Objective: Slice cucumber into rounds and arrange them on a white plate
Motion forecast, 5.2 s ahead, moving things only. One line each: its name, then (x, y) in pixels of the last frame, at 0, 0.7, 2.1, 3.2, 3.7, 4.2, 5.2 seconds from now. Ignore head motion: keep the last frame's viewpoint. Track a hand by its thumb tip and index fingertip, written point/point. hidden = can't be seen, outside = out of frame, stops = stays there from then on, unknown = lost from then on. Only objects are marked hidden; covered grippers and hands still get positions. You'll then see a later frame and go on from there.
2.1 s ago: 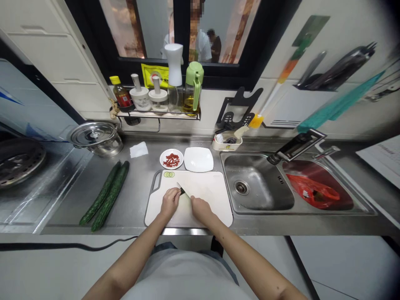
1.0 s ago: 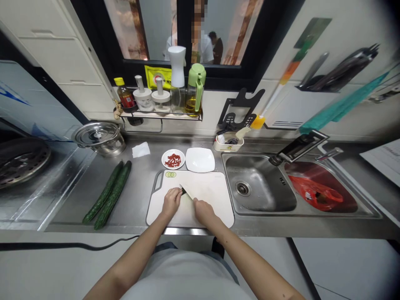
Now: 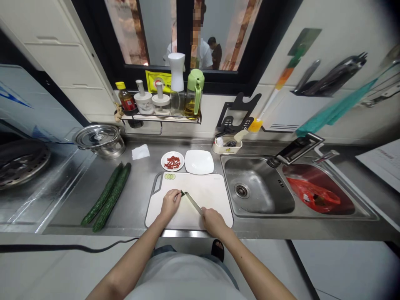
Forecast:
kitchen knife with black handle: (199, 209) (201, 205) (209, 202) (209, 201) (209, 199) (204, 190) (189, 199)
left hand: (180, 194)/(182, 194) (177, 192)/(178, 191) (180, 180)/(178, 181) (173, 176)/(174, 175) (171, 183)/(172, 182) (180, 195)/(182, 192) (180, 195)/(183, 193)
right hand: (206, 216)/(203, 214) (211, 211)/(206, 210) (215, 205)/(208, 197) (216, 205)/(208, 196) (217, 204)/(209, 194) (206, 196)/(204, 199) (197, 206)/(193, 205)

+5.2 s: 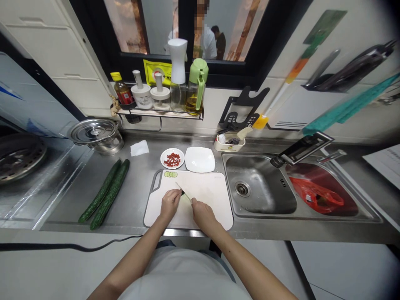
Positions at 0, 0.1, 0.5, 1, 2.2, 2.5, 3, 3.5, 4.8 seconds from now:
right hand: (197, 206)/(193, 205) (198, 206)/(193, 205) (196, 207)/(192, 206) (194, 206)/(191, 207) (192, 202)/(189, 202) (193, 203)/(189, 202) (190, 200)/(187, 200) (191, 201)/(188, 200) (194, 203)/(190, 202)

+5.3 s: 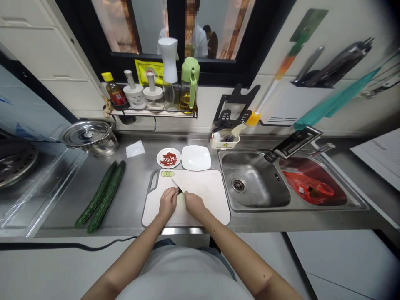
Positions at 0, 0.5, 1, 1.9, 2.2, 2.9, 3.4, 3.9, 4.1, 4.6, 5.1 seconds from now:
kitchen knife with black handle: (183, 192) (187, 197) (181, 190) (188, 198) (192, 203) (200, 201) (205, 197) stops
thin cucumber round: hidden hidden hidden hidden hidden hidden (190, 192) (187, 195) (186, 196) (157, 177) (146, 164)
left hand: (176, 193)/(179, 192) (176, 192)/(180, 192) (176, 192)/(179, 192) (176, 192)/(179, 192) (176, 192)/(179, 192) (176, 191)/(177, 191) (175, 181)/(177, 180) (190, 198)/(192, 192) (189, 197)/(189, 195) (157, 175)/(157, 173) (134, 166)/(133, 162)
right hand: (189, 198)/(185, 197) (195, 205)/(191, 204) (188, 196)/(184, 195) (196, 206)/(192, 205) (200, 214)/(196, 210) (206, 208)/(203, 207) (213, 198)/(206, 190) (210, 200)/(203, 192) (209, 200)/(202, 194) (211, 203)/(203, 195) (213, 203)/(205, 194)

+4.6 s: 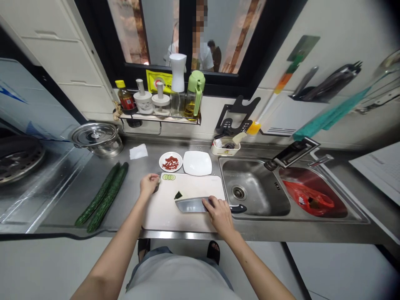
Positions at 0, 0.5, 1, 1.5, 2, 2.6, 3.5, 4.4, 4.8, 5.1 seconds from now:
kitchen knife with black handle: (203, 205) (204, 204) (200, 197) (192, 199) (188, 203) (186, 202) (185, 201) (184, 199) stops
thin cucumber round: (159, 179) (149, 166) (140, 155) stops
left hand: (158, 178)/(158, 176) (137, 168)/(136, 164) (173, 197)/(174, 195) (177, 195)/(179, 193) stops
right hand: (211, 208)/(203, 200) (213, 208)/(205, 199) (205, 204)/(204, 207) (197, 207)/(195, 208) (195, 210)/(192, 210) (194, 210)/(191, 210) (192, 209)/(189, 210) (190, 205)/(187, 206) stops

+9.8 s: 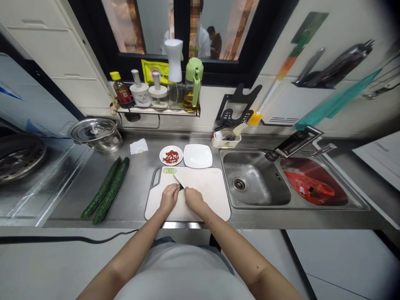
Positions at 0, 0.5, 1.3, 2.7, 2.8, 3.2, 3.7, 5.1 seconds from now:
kitchen knife with black handle: (184, 187) (190, 195) (198, 192) (206, 196) (207, 196) (207, 196) (206, 195) (191, 190)
thin cucumber round: hidden hidden hidden (180, 177) (180, 175) (176, 170) stops
left hand: (178, 189)/(181, 188) (179, 188)/(182, 188) (174, 185)/(176, 184) (181, 176)/(179, 177) (180, 174)/(178, 175) (175, 169)/(175, 169) (174, 170)/(175, 170) (179, 188)/(181, 186)
right hand: (189, 193)/(186, 192) (196, 202)/(193, 202) (207, 200)/(203, 199) (214, 200)/(206, 191) (214, 200)/(207, 191) (213, 200)/(207, 191) (213, 199)/(206, 190) (194, 194)/(193, 195)

